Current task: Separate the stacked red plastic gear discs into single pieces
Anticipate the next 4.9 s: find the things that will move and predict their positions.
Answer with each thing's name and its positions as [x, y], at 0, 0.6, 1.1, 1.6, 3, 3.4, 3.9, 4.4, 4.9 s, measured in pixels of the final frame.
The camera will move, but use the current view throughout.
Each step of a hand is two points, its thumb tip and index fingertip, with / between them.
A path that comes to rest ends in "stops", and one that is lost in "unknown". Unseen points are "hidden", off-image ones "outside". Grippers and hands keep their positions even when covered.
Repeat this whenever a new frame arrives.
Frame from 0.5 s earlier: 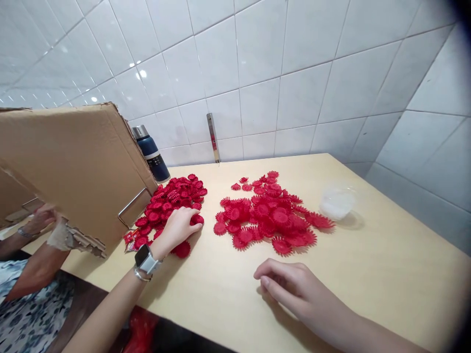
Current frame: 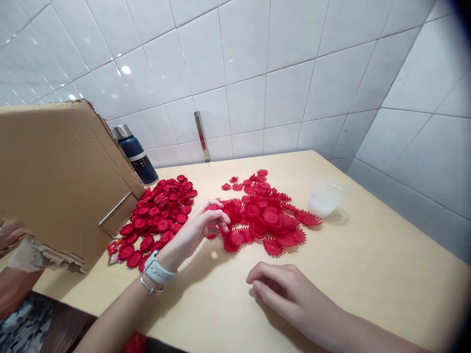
stack of red gear discs: [214, 213] [239, 240] [252, 253] [252, 259] [250, 251] [250, 249] [255, 257] [250, 250] [251, 247]
left hand: [222, 212]/[226, 212] [239, 222]/[255, 240] [271, 277]/[266, 244] [269, 281]/[272, 256] [248, 257]/[266, 238] [249, 256]/[267, 237] [242, 233]/[270, 244] [243, 234]/[260, 237] [248, 240]/[263, 237]
right hand: [254, 283]/[252, 297] [292, 177]/[331, 198] [272, 240]/[254, 242] [271, 277]/[248, 251] [273, 279]/[250, 253] [277, 281]/[251, 256] [279, 277]/[256, 257] [273, 276]/[251, 252] [269, 271]/[249, 245]

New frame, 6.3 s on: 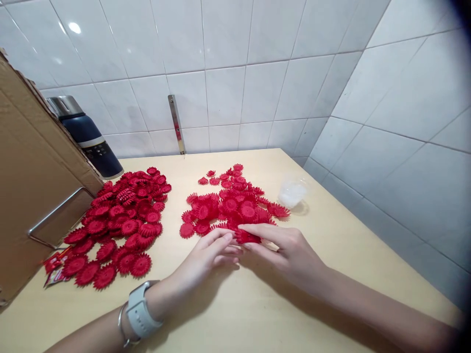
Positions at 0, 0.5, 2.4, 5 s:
stack of red gear discs: [247, 236] [222, 199] hidden hidden
left hand: [233, 232]/[238, 237] [219, 180]/[227, 185] [214, 152]/[223, 137] [230, 158]/[232, 141]
right hand: [251, 242]/[239, 232] [226, 212]/[216, 178] [233, 151]/[226, 139] [250, 139]/[235, 132]

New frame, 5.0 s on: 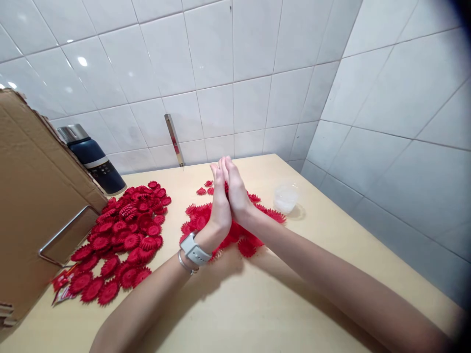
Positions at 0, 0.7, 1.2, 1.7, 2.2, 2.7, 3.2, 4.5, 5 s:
stack of red gear discs: hidden [233, 185] [219, 191] [207, 196] [231, 222] [242, 250] [240, 251] [243, 246] [239, 253]
left hand: [217, 173]/[219, 156] [224, 172]/[234, 158] [197, 172]/[205, 159] [200, 168]/[199, 164] [224, 203]/[228, 196] [239, 252]/[243, 251] [239, 261]/[238, 257] [232, 249]/[234, 248] [238, 261]/[239, 267]
right hand: [233, 155]/[222, 147] [233, 151]/[233, 141] [212, 167]/[206, 159] [211, 173]/[201, 171] [236, 227]/[230, 201] [243, 259]/[229, 235] [239, 261]/[230, 241] [252, 240]/[245, 233] [239, 265]/[239, 252]

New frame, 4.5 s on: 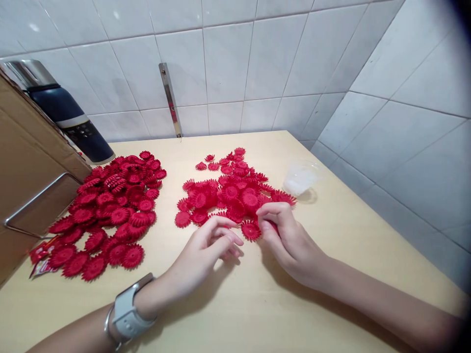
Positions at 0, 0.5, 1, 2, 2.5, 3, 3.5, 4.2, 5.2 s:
stack of red gear discs: [251, 229] [248, 239] [243, 245] [245, 264] [246, 266] [241, 259] [242, 251] [248, 255] [237, 252]
red gear disc: hidden hidden hidden hidden hidden hidden [255, 238] [276, 248] [271, 217]
left hand: [239, 233]/[240, 231] [247, 248]/[247, 254] [247, 264]/[251, 264] [249, 269]/[253, 273] [250, 269]/[257, 276] [243, 264]/[244, 270] [234, 257]/[235, 263] [240, 259]/[239, 267] [238, 249]/[236, 263]
right hand: [262, 224]/[256, 216] [248, 253]/[251, 239] [248, 257]/[253, 247] [250, 275]/[257, 265] [250, 262]/[256, 259] [248, 255]/[254, 253] [263, 249]/[265, 235] [285, 244]/[272, 235] [267, 215]/[261, 200]

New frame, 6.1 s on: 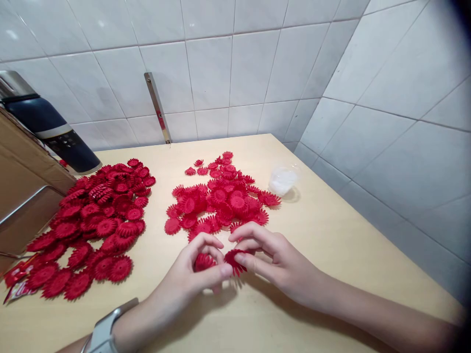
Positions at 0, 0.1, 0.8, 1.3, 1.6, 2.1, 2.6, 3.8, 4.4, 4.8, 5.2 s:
stack of red gear discs: [205, 263] [204, 264] [199, 265] [201, 268] [205, 274] [198, 264] [191, 256] [201, 267] stops
red gear disc: [235, 262] [234, 263] [231, 253] [232, 254] [233, 261] [234, 256] [242, 238] hidden hidden hidden hidden
red gear disc: hidden hidden hidden hidden hidden [225, 255] [218, 248] [231, 265] [235, 270] [230, 262] [234, 265]
left hand: [232, 264]/[226, 252] [233, 265]/[230, 257] [228, 261]/[232, 260] [230, 265]/[235, 267] [239, 280]/[237, 277] [222, 257]/[220, 272] [211, 251]/[205, 263] [236, 279]/[226, 283] [238, 279]/[237, 287] [234, 273]/[236, 286] [233, 274]/[235, 278]
right hand: [236, 255]/[231, 246] [235, 258]/[232, 250] [232, 254]/[238, 264] [234, 255]/[240, 267] [231, 267]/[239, 275] [239, 258]/[247, 259] [256, 239]/[259, 241] [231, 285]/[241, 280] [234, 278]/[247, 281] [229, 274]/[240, 272] [233, 273]/[243, 274]

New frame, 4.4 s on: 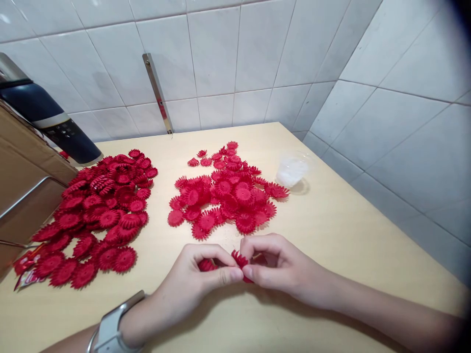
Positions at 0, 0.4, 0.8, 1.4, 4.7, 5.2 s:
stack of red gear discs: [207, 265] [206, 264] [206, 264] [200, 255] [198, 240] [230, 236]
red gear disc: [241, 265] [236, 256] [240, 259] [243, 251] hidden hidden
left hand: [244, 274]/[243, 282] [240, 268]/[242, 281] [239, 268]/[241, 272] [224, 260]/[223, 264] [206, 217]/[219, 227] [229, 250]/[235, 220]
right hand: [240, 273]/[254, 277] [236, 270]/[247, 267] [239, 267]/[250, 269] [248, 258]/[260, 256] unknown

